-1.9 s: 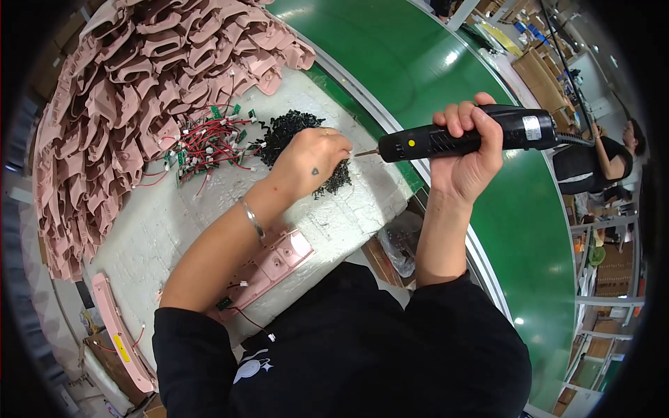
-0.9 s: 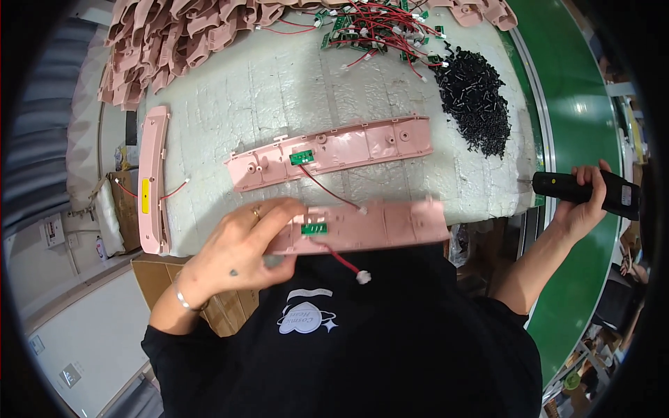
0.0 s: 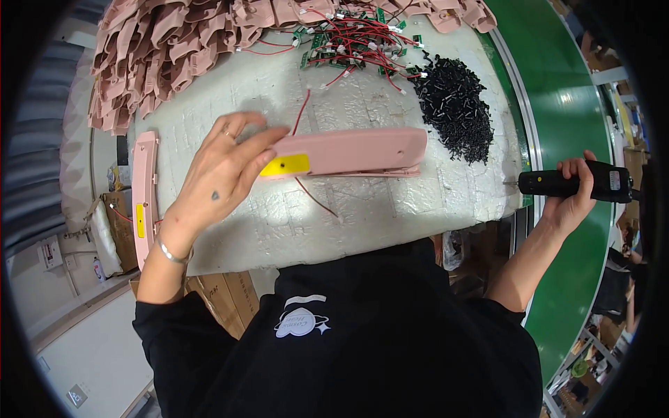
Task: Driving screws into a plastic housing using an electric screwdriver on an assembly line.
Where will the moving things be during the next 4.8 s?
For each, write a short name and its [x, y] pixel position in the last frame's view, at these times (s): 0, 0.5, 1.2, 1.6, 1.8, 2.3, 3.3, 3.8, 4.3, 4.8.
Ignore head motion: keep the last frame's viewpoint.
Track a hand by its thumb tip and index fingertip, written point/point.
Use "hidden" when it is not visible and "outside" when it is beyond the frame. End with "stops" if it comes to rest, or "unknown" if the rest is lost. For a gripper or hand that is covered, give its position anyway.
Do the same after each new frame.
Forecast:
black electric screwdriver: [575, 183] [576, 186] [575, 170] [570, 175] [573, 152] [541, 143] [521, 116] [521, 114] [528, 130] [528, 130]
pink housing with circuit board: [326, 154] [324, 160] [152, 198] [154, 201] [145, 199] stops
pink housing with circuit board: [345, 173] [335, 185] [167, 173] [164, 166] [153, 163] stops
empty pink housing shell: hidden hidden hidden hidden hidden hidden [108, 27] [90, 39] hidden [292, 204]
empty pink housing shell: hidden hidden hidden hidden hidden hidden [127, 15] [105, 26] hidden [305, 114]
left hand: [274, 165]/[277, 132] [306, 178]/[329, 132] [175, 196]/[138, 169] [173, 179]/[125, 166] [100, 67]/[105, 70] [134, 28]/[130, 37] [110, 30]/[106, 30] [93, 35]/[83, 38] unknown
right hand: [581, 161]/[584, 149] [581, 164]/[584, 151] [580, 153]/[580, 140] [580, 155]/[581, 146] [578, 132]/[574, 127] [542, 131]/[546, 127] [517, 132]/[532, 123] [518, 131]/[532, 120] [550, 121]/[569, 90] [370, 188]/[360, 173]

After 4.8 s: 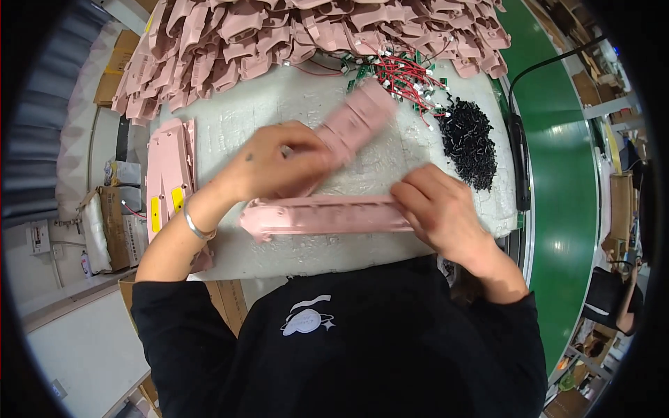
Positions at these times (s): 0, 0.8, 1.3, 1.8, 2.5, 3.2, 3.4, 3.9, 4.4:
empty pink housing shell: [329, 216] [340, 213] stops
empty pink housing shell: [337, 136] [330, 158] [328, 181] [337, 186] stops
empty pink housing shell: hidden hidden [135, 33] [124, 12] [317, 163] [334, 148] [337, 152] [353, 154] [353, 154]
empty pink housing shell: hidden hidden hidden hidden hidden outside outside [357, 135] [340, 126]
left hand: [323, 170]/[325, 152] [331, 234]/[338, 202] outside/[152, 10] [118, 3]/[114, 5] [331, 149]/[325, 135] outside unknown
right hand: [407, 205]/[402, 193] [371, 149]/[374, 145] [378, 180]/[370, 147] [408, 166]/[405, 139] [357, 150]/[350, 129] [387, 158]/[381, 128] [383, 154]/[377, 125] [493, 93]/[488, 89] [415, 96]/[404, 93]

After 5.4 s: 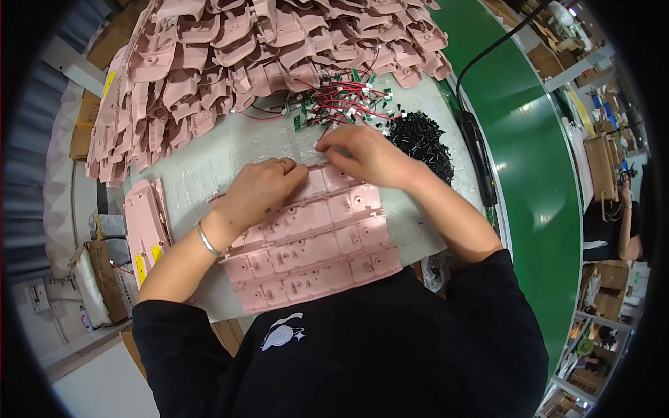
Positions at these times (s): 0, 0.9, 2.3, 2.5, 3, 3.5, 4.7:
empty pink housing shell: [319, 280] [332, 262] stops
empty pink housing shell: [308, 250] [384, 232] stops
empty pink housing shell: [300, 217] [312, 206] stops
empty pink housing shell: [293, 188] [279, 186] [306, 166] stops
left hand: [286, 185]/[292, 175] [204, 228]/[209, 203] [225, 272]/[217, 250] [206, 277]/[200, 247] [241, 253]/[234, 219] [242, 234]/[237, 212] [258, 247]/[259, 226]
right hand: [334, 153]/[326, 145] [358, 179]/[347, 154] unknown

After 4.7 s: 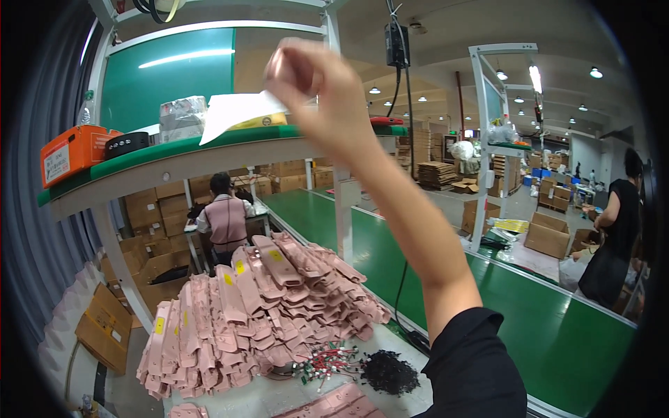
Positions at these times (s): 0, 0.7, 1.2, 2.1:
rose-gold earbud case: [282, 69] [305, 332] outside [314, 406]
left hand: outside outside/[290, 414] outside/[318, 408] outside/[293, 389]
right hand: [271, 109]/[274, 70] outside/[312, 417] outside/[316, 402] [329, 407]/[322, 392]

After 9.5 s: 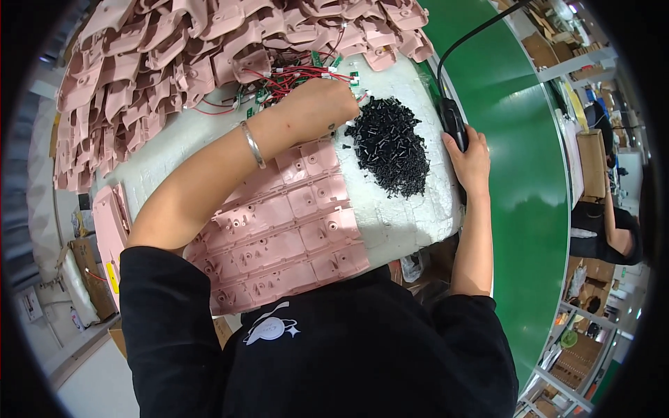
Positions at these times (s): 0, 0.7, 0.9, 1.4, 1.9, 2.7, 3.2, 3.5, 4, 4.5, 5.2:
small black peg: hidden [215, 173] [225, 196] [225, 189] stops
small black peg: hidden hidden hidden hidden hidden [345, 145] [235, 224] [238, 225] hidden hidden [236, 222]
small black peg: hidden hidden hidden hidden hidden hidden hidden hidden hidden [348, 135] [248, 259]
left hand: [332, 111]/[333, 116] [215, 174]/[214, 163] [224, 202]/[225, 192] [223, 194]/[223, 190] [225, 195]/[223, 189] [335, 150]/[337, 139] [234, 230]/[231, 218] [235, 232]/[233, 223] [263, 193]/[261, 187] [341, 137]/[342, 128] [247, 265]/[243, 257]

